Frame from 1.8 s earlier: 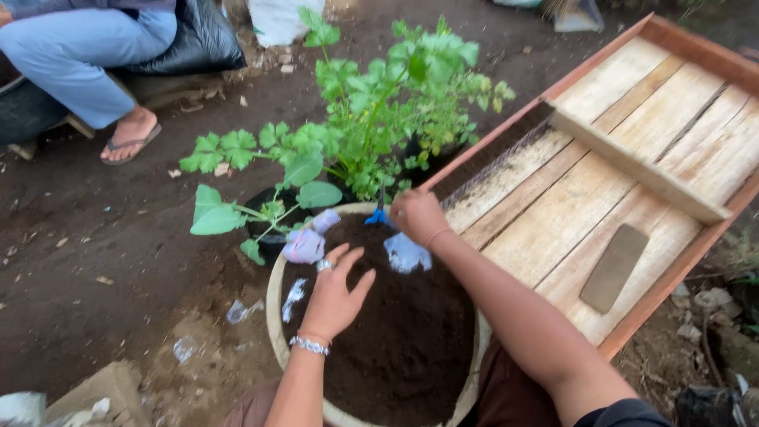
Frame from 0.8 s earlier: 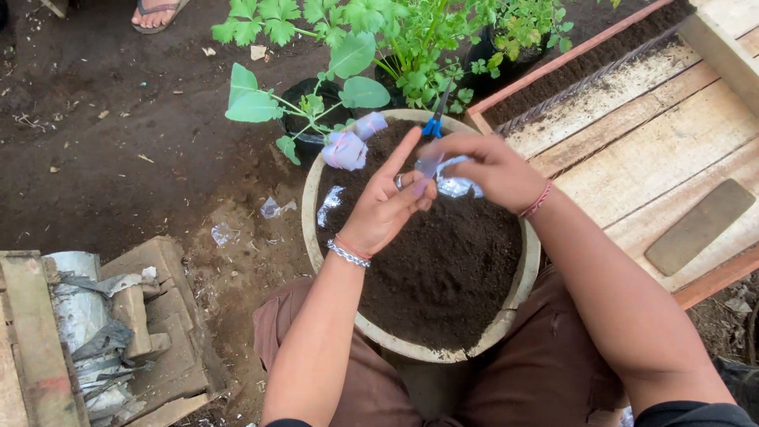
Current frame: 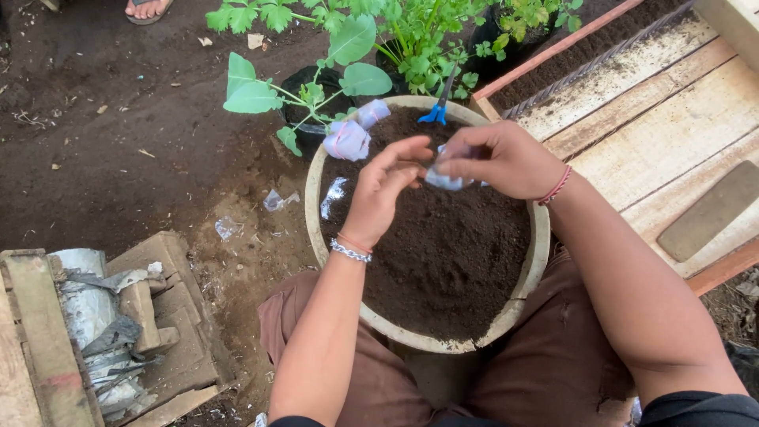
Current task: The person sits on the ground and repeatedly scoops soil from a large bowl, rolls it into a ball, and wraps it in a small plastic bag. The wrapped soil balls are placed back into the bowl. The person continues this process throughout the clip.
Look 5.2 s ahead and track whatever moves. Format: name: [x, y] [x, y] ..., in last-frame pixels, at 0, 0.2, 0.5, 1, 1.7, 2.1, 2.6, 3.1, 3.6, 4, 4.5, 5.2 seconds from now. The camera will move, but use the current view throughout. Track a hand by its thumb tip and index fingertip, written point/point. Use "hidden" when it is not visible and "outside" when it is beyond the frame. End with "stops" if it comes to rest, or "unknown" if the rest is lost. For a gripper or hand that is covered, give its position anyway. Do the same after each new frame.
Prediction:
small clear plastic bag: [441, 173] [447, 173] [432, 169] [429, 164] [365, 141] [376, 148] [444, 216] [419, 208] [421, 204] [412, 211] [427, 223] [411, 247]
left hand: [417, 167]/[426, 137] [443, 180]/[443, 165] [430, 172]/[430, 168] [420, 173]/[420, 161] [355, 153]/[347, 132] [362, 159]/[363, 144] [440, 221]/[446, 207] [425, 217]/[433, 210] [425, 206]/[423, 193] [416, 218]/[415, 199] [432, 230]/[438, 213] [405, 255]/[423, 233]
right hand: [441, 174]/[438, 173] [439, 191]/[429, 157] [433, 180]/[429, 138] [447, 158]/[436, 127] [368, 246]/[368, 199] [419, 285]/[402, 258] [484, 143]/[466, 160] [459, 158]/[440, 168] [412, 302]/[445, 245] [424, 253]/[423, 237] [470, 165]/[457, 176] [440, 277]/[414, 234]

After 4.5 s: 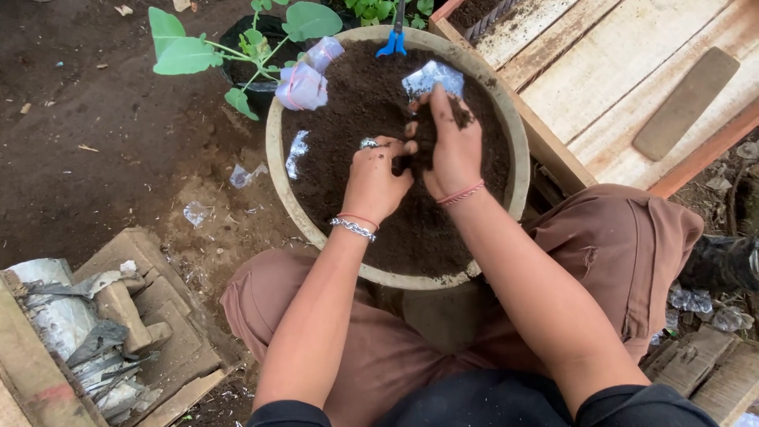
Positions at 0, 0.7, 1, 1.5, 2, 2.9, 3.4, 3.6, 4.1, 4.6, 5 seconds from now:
small clear plastic bag: [401, 164] [386, 189] [396, 191] [400, 161] [367, 151] [396, 180] [362, 166] [370, 156] [425, 83] [482, 42] [475, 39]
left hand: [407, 170]/[411, 152] [382, 196]/[397, 171] [376, 192]/[401, 162] [413, 182]/[403, 141] [390, 160]/[373, 135] [414, 186]/[405, 159] [376, 172]/[369, 144] [387, 162]/[373, 135] [384, 116]/[373, 85] [403, 133]/[396, 114] [408, 135]/[404, 117]
right hand: [435, 86]/[423, 102] [422, 215]/[389, 177] [405, 223]/[398, 208] [392, 179]/[396, 149] [380, 217]/[377, 197] [403, 91]/[395, 111] [362, 172]/[352, 150] [404, 147]/[395, 124] [413, 103]/[416, 80] [478, 50]/[481, 37] [485, 3]/[472, 33]

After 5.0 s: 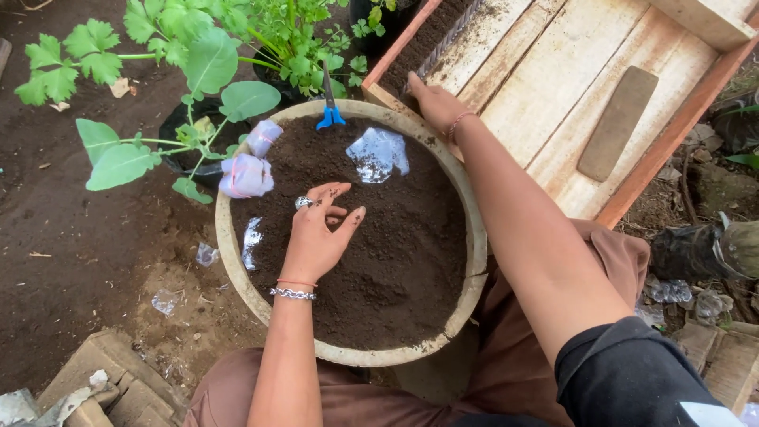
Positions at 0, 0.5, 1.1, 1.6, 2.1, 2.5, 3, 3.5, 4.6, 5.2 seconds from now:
small clear plastic bag: hidden hidden hidden [369, 147] [369, 124] [340, 197] [325, 190] [308, 176] [327, 192] [370, 226]
left hand: [359, 210]/[353, 189] [358, 213]/[348, 190] [335, 213]/[327, 190] [331, 211]/[322, 189] [337, 208]/[317, 183] [333, 210]/[336, 198] [312, 197]/[322, 193] [296, 193]/[268, 173] [315, 209]/[310, 186] [375, 230]/[370, 220]
right hand: [408, 71]/[406, 92] [427, 61]/[406, 91] [376, 151]/[376, 139] [373, 154]/[372, 136] [366, 126]/[361, 112] [352, 211]/[307, 168] [323, 186]/[295, 154] [329, 173]/[325, 158] [368, 184]/[366, 204] [346, 173]/[346, 214]

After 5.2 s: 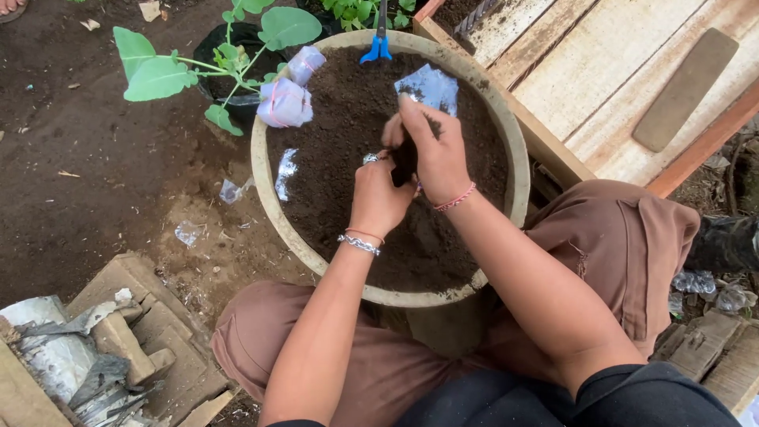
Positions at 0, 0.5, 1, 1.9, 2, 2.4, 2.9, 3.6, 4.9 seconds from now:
small clear plastic bag: [404, 173] [370, 141] [356, 154] [369, 176] [372, 193] [392, 201] [397, 154] [380, 155] [369, 167]
left hand: [409, 177]/[404, 168] [366, 142]/[369, 128] [358, 157]/[363, 146] [370, 186]/[375, 160] [367, 201]/[379, 176] [375, 198]/[405, 180] [418, 194]/[403, 143] [402, 164]/[400, 149] [388, 181]/[375, 161]
right hand: [401, 98]/[393, 146] [388, 241]/[398, 194] [401, 172]/[406, 172] [395, 141]/[383, 127] [406, 206]/[378, 166] [390, 236]/[384, 224] [374, 176]/[377, 147] [393, 171]/[387, 143] [429, 117]/[414, 138]

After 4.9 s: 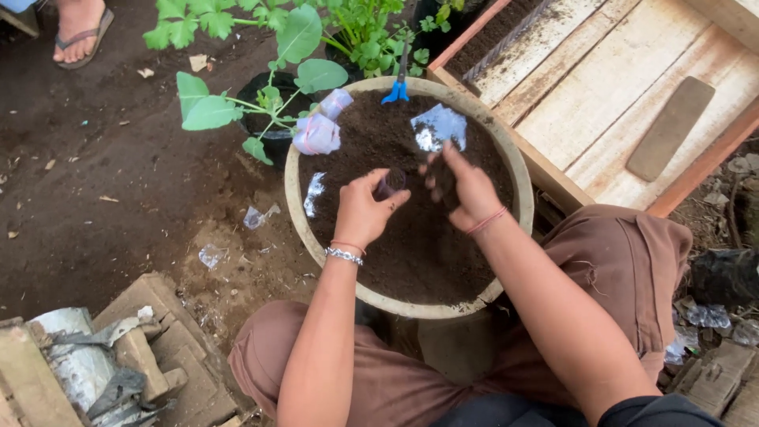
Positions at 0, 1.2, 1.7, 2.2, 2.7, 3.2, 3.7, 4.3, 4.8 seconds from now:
small clear plastic bag: [390, 184] [390, 182] [403, 170] [432, 105] [495, 71] [473, 86] [486, 73] [472, 80] [472, 80]
left hand: [406, 196]/[395, 179] [404, 187]/[405, 172] [419, 182]/[408, 151] [386, 129]/[388, 126] [419, 153]/[411, 145] [432, 146]/[418, 131] [432, 146]/[419, 131] [411, 142]/[405, 130] [385, 158]/[401, 129]
right hand: [444, 142]/[429, 160] [394, 184]/[379, 155] [412, 196]/[402, 172] [421, 132]/[426, 125] [474, 91]/[484, 73] [466, 88]/[465, 80] [498, 42]/[472, 71] [480, 43]/[480, 54] [438, 123]/[441, 119]

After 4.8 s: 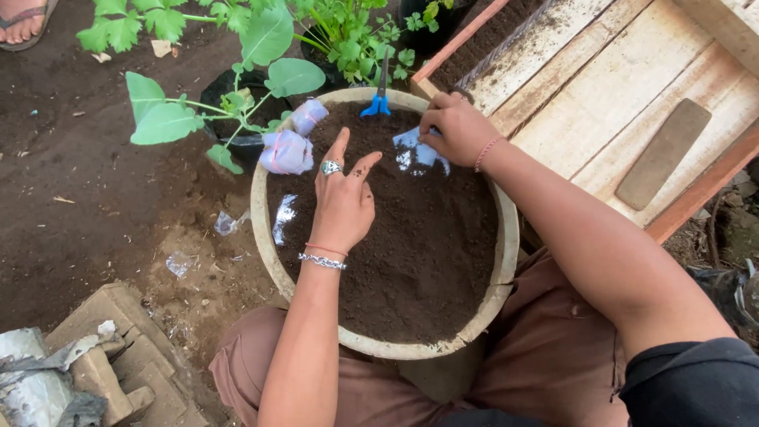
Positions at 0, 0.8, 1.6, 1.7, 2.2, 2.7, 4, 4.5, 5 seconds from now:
small clear plastic bag: hidden [420, 116] [405, 129] [407, 139] [370, 142] [387, 158] [344, 143] [397, 197] [387, 195]
left hand: [361, 186]/[380, 155] [370, 176]/[366, 148] [406, 182]/[404, 172] [398, 174]/[394, 158] [369, 155]/[362, 150] [379, 167]/[378, 165] [332, 156]/[326, 161] [396, 195]/[398, 178] [393, 211]/[392, 193]
right hand: [422, 141]/[425, 136] [428, 117]/[430, 109] [410, 136]/[408, 134] [412, 141]/[411, 140] [370, 152]/[370, 141] [381, 165]/[371, 141] [377, 286]/[365, 261] [415, 128]/[402, 147] [400, 130]/[385, 153]

